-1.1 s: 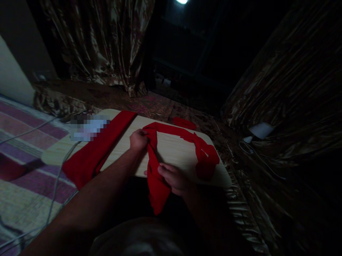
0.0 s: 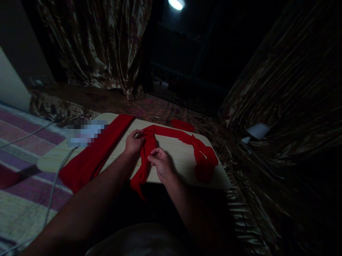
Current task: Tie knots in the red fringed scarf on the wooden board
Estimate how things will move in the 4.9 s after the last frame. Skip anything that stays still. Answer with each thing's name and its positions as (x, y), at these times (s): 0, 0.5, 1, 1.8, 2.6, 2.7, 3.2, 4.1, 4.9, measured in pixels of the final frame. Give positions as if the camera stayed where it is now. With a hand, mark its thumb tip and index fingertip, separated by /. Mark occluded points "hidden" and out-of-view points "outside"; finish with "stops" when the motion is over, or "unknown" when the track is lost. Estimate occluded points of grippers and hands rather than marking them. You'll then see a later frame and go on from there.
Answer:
red fringed scarf: (167, 132) (167, 132) (167, 133) (167, 133) (168, 133) (170, 133) (174, 137) (169, 137) (169, 136)
left hand: (146, 139)/(144, 132) (146, 138)/(144, 132) (145, 137)/(144, 133) (145, 137)/(143, 133) (144, 140)/(146, 138) (145, 140)/(148, 139) (157, 145)/(157, 151) (157, 146)/(157, 145) (158, 155)/(151, 153)
right hand: (147, 158)/(152, 154) (151, 147)/(153, 141) (144, 156)/(145, 155) (153, 175)/(151, 164) (185, 186)/(179, 178) (185, 177)/(180, 173) (173, 137)/(171, 137) (170, 136)/(172, 135) (170, 140)/(172, 135)

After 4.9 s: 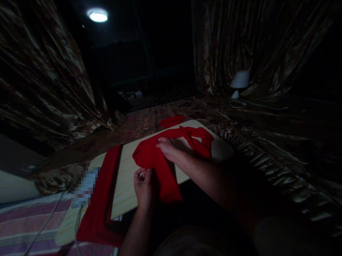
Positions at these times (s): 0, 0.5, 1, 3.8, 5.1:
red fringed scarf: (152, 145) (151, 147) (152, 146) (169, 151) (151, 165)
left hand: (150, 169)/(145, 170) (156, 169)/(154, 173) (158, 169)/(157, 177) (119, 190)/(116, 191) (122, 189)/(121, 193)
right hand: (156, 147)/(155, 142) (156, 148)/(155, 142) (158, 149)/(156, 143) (176, 136)/(174, 137) (160, 161)/(160, 163)

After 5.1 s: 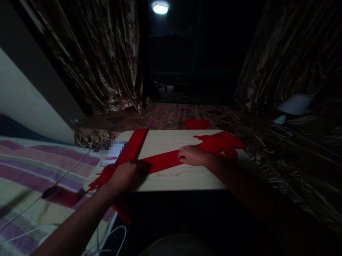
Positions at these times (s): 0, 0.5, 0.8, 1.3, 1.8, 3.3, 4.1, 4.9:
left hand: (142, 170)/(139, 172) (143, 172)/(141, 172) (140, 173)/(142, 173) (140, 176)/(142, 172) (141, 177)/(145, 176) (147, 171)/(146, 172) (142, 160)/(141, 164) (144, 166)/(139, 170)
right hand: (182, 159)/(181, 161) (181, 160)/(181, 162) (180, 159)/(181, 161) (181, 159)/(179, 158) (181, 162)/(179, 163) (182, 156)/(178, 157) (181, 152)/(180, 153) (191, 152)/(188, 149)

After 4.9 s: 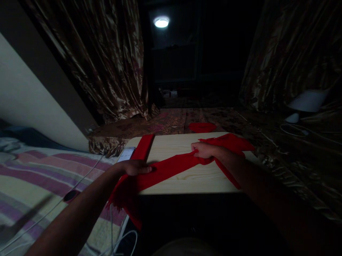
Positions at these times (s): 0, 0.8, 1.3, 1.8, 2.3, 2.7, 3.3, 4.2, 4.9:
red fringed scarf: (182, 162) (186, 157) (188, 155) (177, 158) stops
left hand: (153, 170)/(148, 174) (142, 161)/(137, 166) (155, 156)/(153, 154) (157, 165)/(158, 167) (157, 161)/(157, 164) (159, 164)/(157, 166) (158, 165)/(158, 167) (159, 166)/(157, 169) (163, 163)/(162, 161)
right hand: (196, 155)/(194, 153) (212, 146)/(213, 146) (204, 144)/(203, 142) (184, 160)/(182, 161) (183, 161)/(183, 161) (183, 158)/(184, 159) (183, 162)/(183, 162) (184, 159)/(184, 160) (181, 155)/(180, 155)

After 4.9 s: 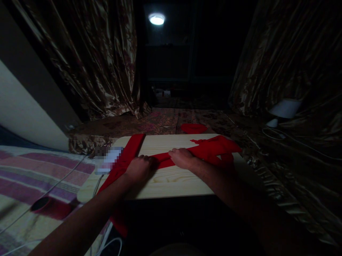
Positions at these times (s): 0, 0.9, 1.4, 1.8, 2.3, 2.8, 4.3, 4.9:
red fringed scarf: (166, 159) (170, 160) (172, 159) (170, 160) (182, 157) (192, 155) (189, 150) (192, 148)
left hand: (152, 165)/(152, 162) (153, 170)/(153, 169) (161, 166)/(161, 155) (160, 170)/(156, 158) (160, 168)/(158, 157) (160, 168)/(158, 157) (161, 168)/(158, 158) (173, 152)/(170, 149)
right hand: (172, 157)/(171, 157) (181, 161)/(179, 162) (180, 156)/(175, 155) (175, 165)/(174, 153) (188, 151)/(188, 145) unknown

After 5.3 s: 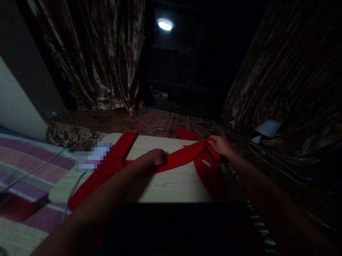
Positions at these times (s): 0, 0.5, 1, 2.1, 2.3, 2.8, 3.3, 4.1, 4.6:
red fringed scarf: (184, 155) (186, 157) (189, 162) (169, 134) (166, 148) (170, 147) (175, 150) (175, 150) (178, 146)
left hand: (165, 163)/(163, 161) (168, 168)/(165, 170) unknown
right hand: (208, 141)/(208, 143) (208, 142)/(207, 143) (207, 141)/(207, 143) (184, 137)/(183, 135) (179, 149)/(177, 146) (191, 152)/(190, 149) (200, 159)/(201, 153) (199, 160)/(199, 156) (203, 146)/(201, 147)

